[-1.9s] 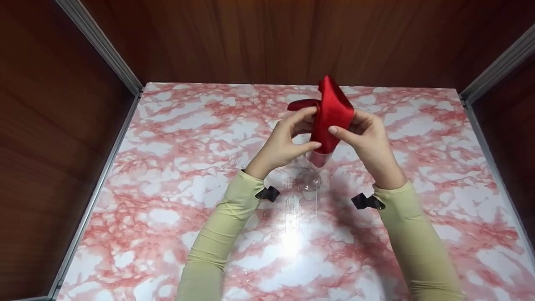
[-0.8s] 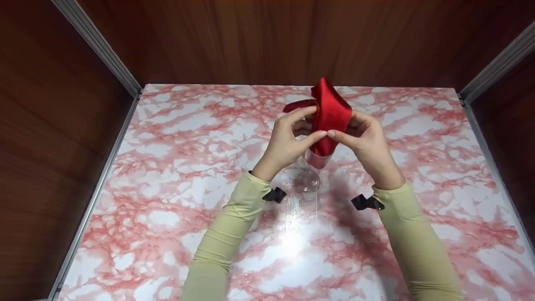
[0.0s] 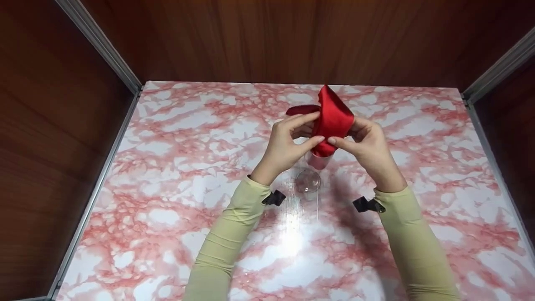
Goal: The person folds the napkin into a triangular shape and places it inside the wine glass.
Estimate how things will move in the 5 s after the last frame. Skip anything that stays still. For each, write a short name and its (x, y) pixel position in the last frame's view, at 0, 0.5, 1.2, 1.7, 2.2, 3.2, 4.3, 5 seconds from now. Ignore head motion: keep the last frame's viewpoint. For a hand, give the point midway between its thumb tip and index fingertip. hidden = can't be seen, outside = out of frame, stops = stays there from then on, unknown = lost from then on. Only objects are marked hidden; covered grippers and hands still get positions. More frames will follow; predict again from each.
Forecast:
red satin napkin: (329, 124) (327, 128) (326, 130) (325, 130) (327, 125) (332, 121) (338, 117) (339, 146)
left hand: (325, 123) (318, 113) (316, 120) (316, 121) (319, 121) stops
right hand: (334, 128) (346, 120) (347, 115) (353, 100) (352, 94) (357, 90) (359, 93) (370, 147)

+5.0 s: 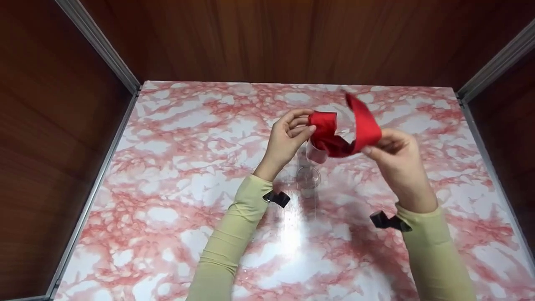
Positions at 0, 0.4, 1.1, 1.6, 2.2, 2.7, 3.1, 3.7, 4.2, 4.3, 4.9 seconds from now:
red satin napkin: (336, 142) (329, 149) (325, 152) (323, 153) (322, 153) (323, 151) (324, 146) (320, 136) (320, 135) stops
left hand: (318, 117) (318, 117) (319, 119) (316, 122) (317, 126) (315, 127) (314, 128) (307, 131) stops
right hand: (366, 143) (352, 171) (338, 179) (334, 171) (341, 149) (337, 142) (331, 136) (332, 128) (334, 128) (333, 130) (329, 127)

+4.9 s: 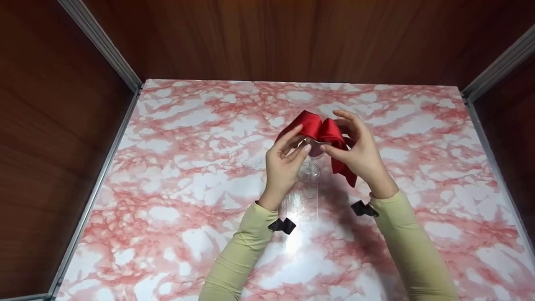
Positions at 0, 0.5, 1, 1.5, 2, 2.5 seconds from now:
red satin napkin: (320, 132) (315, 123) (314, 115) (315, 110) stops
clear wine glass: (314, 154) (311, 143) (311, 136) (311, 131) stops
left hand: (309, 134) (307, 127) (307, 123) (308, 119) (294, 123) (291, 113)
right hand: (332, 127) (328, 115) (327, 107) (329, 102) (339, 110) (344, 109)

